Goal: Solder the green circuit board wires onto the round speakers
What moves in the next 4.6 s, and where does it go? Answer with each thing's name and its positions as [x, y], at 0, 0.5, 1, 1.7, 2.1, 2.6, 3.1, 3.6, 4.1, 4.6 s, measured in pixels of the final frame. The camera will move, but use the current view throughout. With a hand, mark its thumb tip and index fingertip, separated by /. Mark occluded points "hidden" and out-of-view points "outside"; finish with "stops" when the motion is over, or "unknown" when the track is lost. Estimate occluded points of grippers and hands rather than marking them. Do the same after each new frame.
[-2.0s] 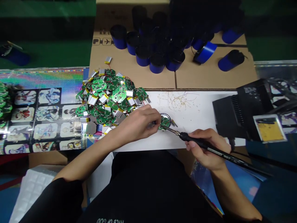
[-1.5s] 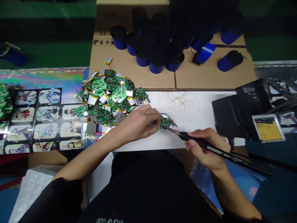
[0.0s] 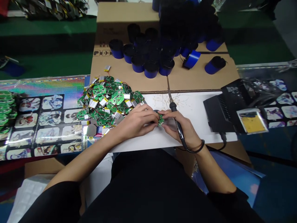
black soldering iron: [177, 120] [188, 124] [196, 152] [190, 148] [190, 148] [201, 150] [215, 145] [154, 136] [148, 129] [193, 116]
round blue speaker: [158, 116] [158, 118] hidden hidden hidden hidden [157, 117] [74, 61] [39, 44] [44, 57]
green circuit board with battery: [161, 120] [161, 121] [161, 121] [161, 122] [161, 122] [162, 122] [161, 120] hidden [37, 36] [43, 48]
green circuit board with battery: hidden hidden hidden hidden hidden hidden hidden hidden [133, 128] [167, 113]
left hand: [157, 123]/[158, 125] [157, 121]/[157, 125] [157, 121]/[156, 124] [158, 121]/[156, 124] [157, 121]/[156, 124] [156, 120]/[155, 125] [158, 127]/[156, 123] [105, 83]/[87, 80] [73, 60]/[60, 55] [117, 54]/[107, 44]
right hand: [163, 125]/[162, 119] [176, 121]/[173, 115] [188, 148]/[190, 140] [181, 143]/[181, 138] [181, 142]/[181, 138] [196, 145]/[195, 141] [206, 142]/[217, 133] [141, 143]/[142, 142] [139, 130]/[138, 131] [173, 115]/[180, 113]

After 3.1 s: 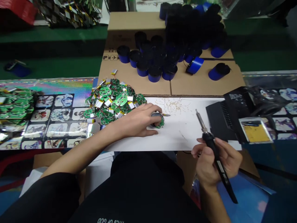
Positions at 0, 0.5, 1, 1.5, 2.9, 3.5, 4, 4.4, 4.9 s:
black soldering iron: [213, 151] [154, 138] [148, 130] [192, 121] [177, 125] [173, 129] [179, 121] [177, 121] [190, 122]
round blue speaker: [157, 120] [99, 76] [63, 53] [59, 63] stops
round blue speaker: [123, 54] [123, 54] [123, 54] [121, 51] [157, 123] [160, 120] stops
green circuit board with battery: [160, 123] [92, 68] [61, 47] [58, 56] stops
green circuit board with battery: hidden hidden [134, 129] [167, 116] [159, 124] stops
left hand: [158, 130]/[156, 126] [110, 86]/[95, 82] [84, 64]/[74, 59] [123, 59]/[115, 50] [149, 119]/[148, 117] [157, 122]/[156, 121] [158, 124]/[158, 124] [158, 122]/[158, 124] [153, 124]/[154, 126]
right hand: [204, 147]/[216, 140] [141, 144]/[141, 142] [140, 131]/[138, 131] [173, 118]/[180, 117] [159, 127]/[161, 121] [159, 128]/[161, 125] [162, 124]/[165, 120] [163, 123]/[164, 121] [176, 125]/[175, 120]

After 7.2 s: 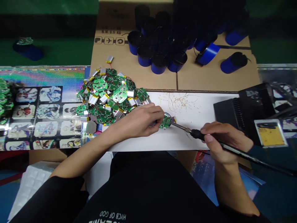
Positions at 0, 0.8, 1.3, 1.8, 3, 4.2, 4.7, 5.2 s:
black soldering iron: [210, 140] [183, 129] [184, 128] [188, 130] [192, 155] [194, 157] [218, 155] [209, 142]
left hand: [159, 122]/[159, 126] [161, 124]/[162, 125] [164, 123]/[163, 125] [163, 123]/[163, 126] [161, 122]/[162, 126] [161, 121]/[161, 126] [161, 121]/[161, 126] [161, 128]/[162, 123]
right hand: [200, 134]/[201, 133] [166, 130]/[169, 125] [166, 128]/[170, 123] [174, 130]/[176, 123] [183, 149]/[185, 147] [183, 149]/[184, 150] [210, 147]/[213, 146] [198, 133]/[205, 131]

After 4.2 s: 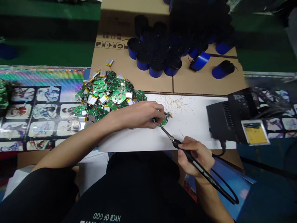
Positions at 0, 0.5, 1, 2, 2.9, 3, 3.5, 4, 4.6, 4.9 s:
black soldering iron: [188, 155] [210, 153] [203, 142] [178, 134] [156, 121] [170, 117] [201, 118] [195, 131] [204, 127] [186, 136]
round blue speaker: [163, 118] [163, 118] [166, 117] hidden [8, 12] stops
round blue speaker: [143, 61] [143, 61] [143, 61] [143, 61] [135, 54] [132, 67] [153, 124] [153, 123] [156, 122] [160, 122]
green circuit board with battery: [163, 122] [164, 122] [165, 121] hidden [42, 30] stops
green circuit board with battery: hidden hidden hidden hidden [147, 115] [153, 111] [173, 115] [170, 116] [176, 115] [164, 123]
left hand: [158, 121]/[158, 126] [158, 121]/[158, 126] [158, 128]/[159, 124] unknown
right hand: [178, 148]/[180, 148] [203, 146]/[206, 144] [193, 133]/[199, 131] [167, 132]/[165, 127] [148, 119]/[146, 120] [159, 115]/[159, 116] [182, 114]/[188, 113] [173, 129]/[181, 128] [185, 118]/[194, 121] [171, 129]/[173, 135]

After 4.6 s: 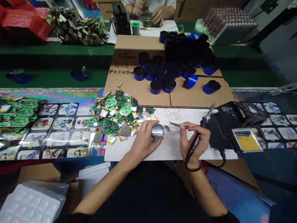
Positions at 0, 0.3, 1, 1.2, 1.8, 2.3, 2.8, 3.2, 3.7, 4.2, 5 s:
black soldering iron: [198, 134] [184, 143] [176, 144] [181, 142] [180, 131] [181, 132] [191, 136] [206, 139] [195, 143] [194, 142] [207, 136]
green circuit board with battery: [174, 125] [164, 132] [161, 131] [162, 132] [161, 132] [162, 131] stops
left hand: [160, 137]/[159, 123] [158, 135]/[154, 121] [159, 130]/[155, 128] [161, 130]/[158, 130] [161, 131]/[160, 133] [162, 132]/[161, 133] [160, 135]/[160, 136] stops
right hand: [181, 128]/[189, 130] [171, 138]/[172, 143] [165, 143]/[163, 143] [167, 142]/[168, 140] [164, 133]/[168, 129] [165, 132]/[170, 130] [177, 138]/[178, 132] [195, 135]/[197, 131] [184, 142]/[186, 139] [183, 140]/[185, 140] [203, 134]/[205, 132]

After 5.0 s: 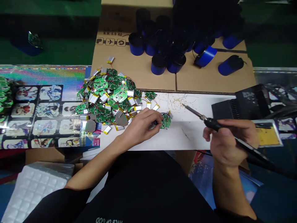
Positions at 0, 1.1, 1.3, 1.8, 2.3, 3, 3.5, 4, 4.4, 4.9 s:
black soldering iron: [223, 130] [186, 129] [191, 130] [204, 159] [195, 156] [204, 162] [214, 149] [186, 127] [163, 110] [186, 120]
round blue speaker: [165, 120] [164, 117] [165, 118] [165, 118] [164, 118] [164, 118] [164, 118] [152, 117] [57, 26] [60, 34]
green circuit board with battery: [166, 122] [166, 119] [168, 120] [169, 120] [168, 120] [168, 120] [169, 120] [153, 113] [53, 16] [66, 28]
green circuit board with battery: [150, 96] [150, 96] [150, 96] [150, 96] [150, 96] [150, 96] [150, 96] [150, 96] [150, 96] [157, 102]
left hand: [159, 123]/[161, 127] [162, 126]/[163, 125] [164, 125]/[163, 125] [164, 123]/[162, 124] [165, 123]/[162, 124] [164, 123]/[163, 124] [165, 125]/[162, 124] [145, 124]/[143, 121] [74, 34]/[58, 32] [135, 51]/[128, 40]
right hand: [220, 128]/[220, 125] [169, 128]/[171, 120] [176, 129]/[178, 121] [192, 152]/[198, 148] [184, 149]/[187, 147] [193, 154]/[197, 152] [200, 142]/[217, 140] [172, 123]/[175, 118] [154, 112]/[154, 108] [168, 117]/[176, 113]

